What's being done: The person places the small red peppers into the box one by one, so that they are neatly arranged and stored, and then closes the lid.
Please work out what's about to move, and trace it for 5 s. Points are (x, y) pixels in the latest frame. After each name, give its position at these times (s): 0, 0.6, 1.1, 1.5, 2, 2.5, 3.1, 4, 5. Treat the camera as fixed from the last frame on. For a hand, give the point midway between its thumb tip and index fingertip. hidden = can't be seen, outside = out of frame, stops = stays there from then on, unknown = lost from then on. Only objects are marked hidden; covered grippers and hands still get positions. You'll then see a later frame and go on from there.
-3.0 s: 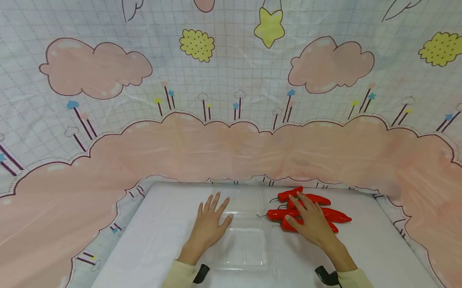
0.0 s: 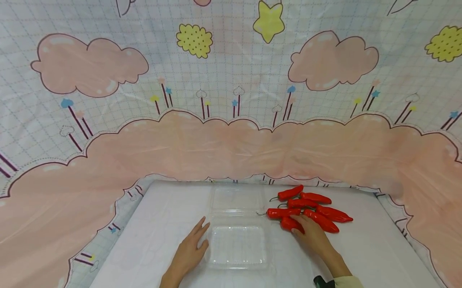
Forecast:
small red pepper: (295, 226) (295, 226) (298, 224) (296, 221) (292, 221) (284, 220) (272, 222) (258, 227) (247, 235)
right hand: (286, 224) (286, 225) (289, 222) (286, 219) (281, 219) (274, 218) (263, 220) (248, 226) (237, 233)

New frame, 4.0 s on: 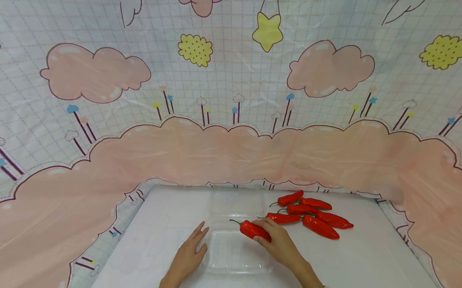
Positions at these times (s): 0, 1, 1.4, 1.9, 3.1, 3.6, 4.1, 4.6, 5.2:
small red pepper: (257, 232) (247, 239) (243, 245) (240, 250) (239, 260) (240, 255) stops
right hand: (248, 230) (236, 238) (233, 243) (230, 250) (229, 260) (230, 249) (234, 240) (245, 231) (261, 224)

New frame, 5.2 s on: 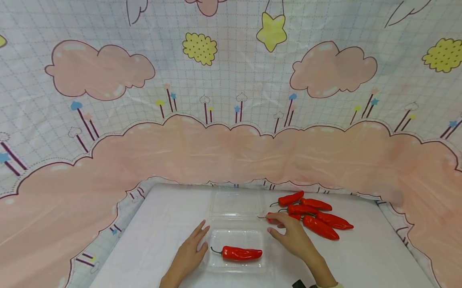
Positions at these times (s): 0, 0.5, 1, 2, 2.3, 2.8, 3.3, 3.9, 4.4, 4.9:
right hand: (262, 223) (272, 221) (282, 220) (300, 218) (304, 218) (310, 218) (311, 221) (310, 223) stops

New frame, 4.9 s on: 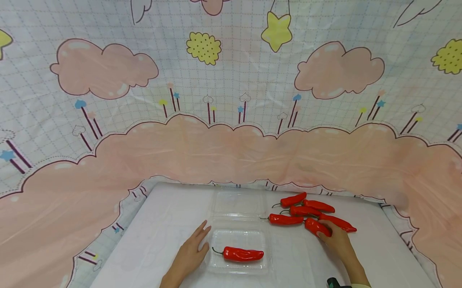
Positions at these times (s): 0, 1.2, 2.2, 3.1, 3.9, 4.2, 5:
small red pepper: (320, 229) (322, 227) (319, 220) (313, 219) (304, 220) (299, 221) (287, 223)
right hand: (313, 227) (315, 225) (312, 219) (304, 216) (295, 217) (291, 219) (280, 221)

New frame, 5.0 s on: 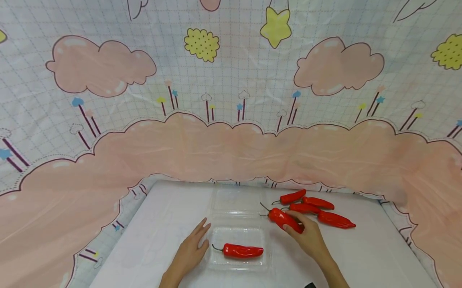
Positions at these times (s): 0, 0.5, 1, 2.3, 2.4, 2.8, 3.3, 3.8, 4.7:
small red pepper: (287, 221) (278, 223) (267, 226) (248, 231) (247, 231) (243, 233) (241, 235) (239, 239) (240, 241)
right hand: (279, 218) (269, 220) (259, 223) (240, 228) (239, 228) (234, 231) (233, 235) (231, 238) (234, 230)

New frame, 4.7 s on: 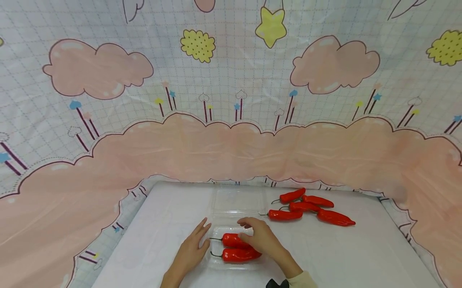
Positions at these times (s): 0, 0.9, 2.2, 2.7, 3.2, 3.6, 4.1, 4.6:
right hand: (233, 229) (254, 216) (294, 207) (305, 205) (313, 205) (318, 206) (321, 209) (321, 214)

